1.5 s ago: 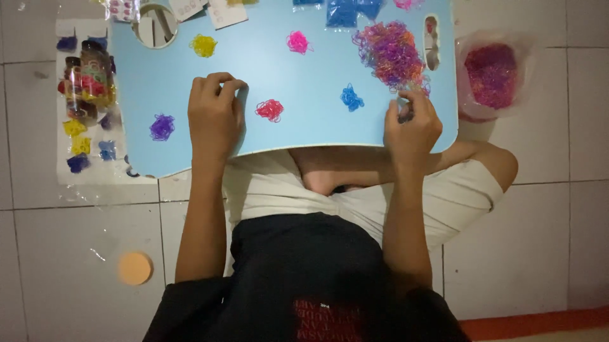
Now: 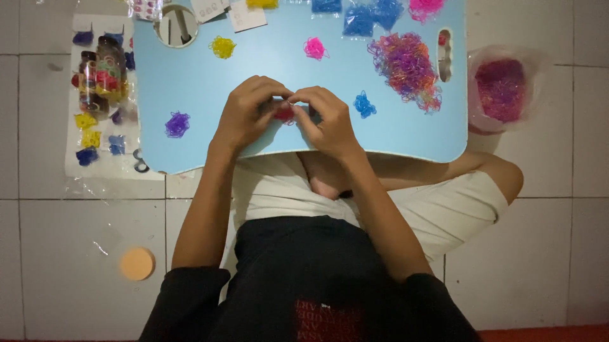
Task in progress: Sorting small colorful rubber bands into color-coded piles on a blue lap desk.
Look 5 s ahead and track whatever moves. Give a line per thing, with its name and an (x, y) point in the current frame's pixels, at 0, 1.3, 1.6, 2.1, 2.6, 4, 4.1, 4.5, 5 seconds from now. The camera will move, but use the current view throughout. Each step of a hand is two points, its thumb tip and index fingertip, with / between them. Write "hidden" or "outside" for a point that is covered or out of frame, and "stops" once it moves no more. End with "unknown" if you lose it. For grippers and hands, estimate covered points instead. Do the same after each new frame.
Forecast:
yellow rubber band: (287, 101) (242, 32) hidden hidden hidden hidden hidden hidden hidden
left hand: (286, 102)/(291, 96) (239, 34)/(240, 31) (200, 27)/(202, 25) (215, 40)/(219, 36) (238, 50)/(238, 39) stops
right hand: (294, 107)/(289, 100) (296, 121)/(289, 101) stops

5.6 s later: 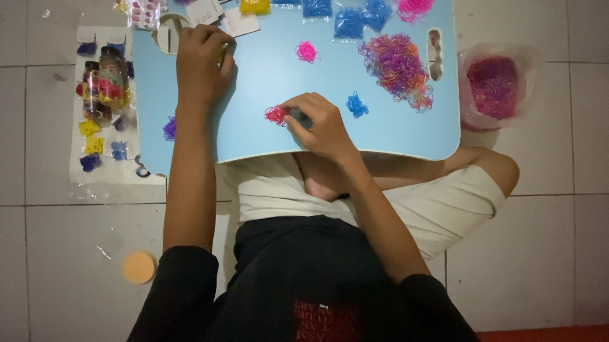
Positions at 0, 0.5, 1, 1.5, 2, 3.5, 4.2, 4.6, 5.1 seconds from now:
left hand: (229, 56)/(230, 43) (228, 54)/(230, 45) (228, 54)/(230, 43) (229, 55)/(231, 43) (229, 55)/(231, 43) (296, 121)/(294, 109) (295, 118)/(292, 111) stops
right hand: (288, 121)/(283, 109) (288, 120)/(283, 110) (288, 120)/(284, 109) (288, 121)/(283, 110) (287, 119)/(284, 110) (315, 92)/(314, 93) (435, 113)/(434, 102) (421, 109)/(424, 107) (424, 113)/(425, 109)

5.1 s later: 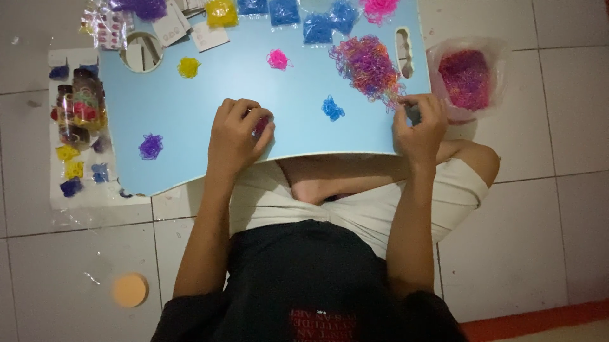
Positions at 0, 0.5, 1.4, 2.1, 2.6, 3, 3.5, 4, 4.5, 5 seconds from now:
pink rubber band: hidden hidden hidden hidden (393, 100) (325, 76) (283, 47) hidden hidden hidden
right hand: (399, 106)/(400, 103) (396, 106)/(395, 105) (393, 103)/(393, 104) (392, 100)/(393, 103) (397, 100)/(394, 107) (325, 79)/(329, 74) (287, 50)/(288, 46) (397, 80)/(395, 77) (387, 114)/(391, 109) (385, 107)/(389, 101)

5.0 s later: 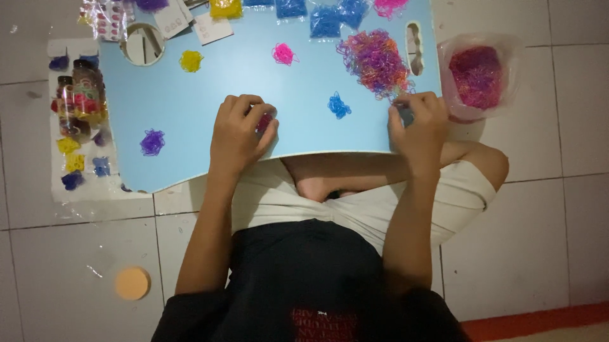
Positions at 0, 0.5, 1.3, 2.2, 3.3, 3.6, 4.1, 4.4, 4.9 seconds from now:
blue rubber band: hidden hidden (368, 101) (327, 105) hidden hidden hidden hidden hidden
red rubber band: hidden hidden hidden hidden hidden (401, 106) (401, 108) (359, 111) (270, 117)
left hand: (275, 119)/(272, 113) (275, 120)/(270, 113) (276, 120)/(271, 112) (278, 124)/(270, 95) (278, 119)/(269, 100) (278, 123)/(255, 77) (279, 128)/(265, 86) (281, 131)/(265, 87) (274, 130)/(273, 104)
right hand: (392, 107)/(396, 102) (387, 96)/(391, 94) (367, 100)/(369, 102) (327, 108)/(325, 105) (400, 107)/(403, 108) (404, 107)/(403, 112) (408, 104)/(403, 108) (360, 110)/(358, 112) (269, 120)/(270, 115)

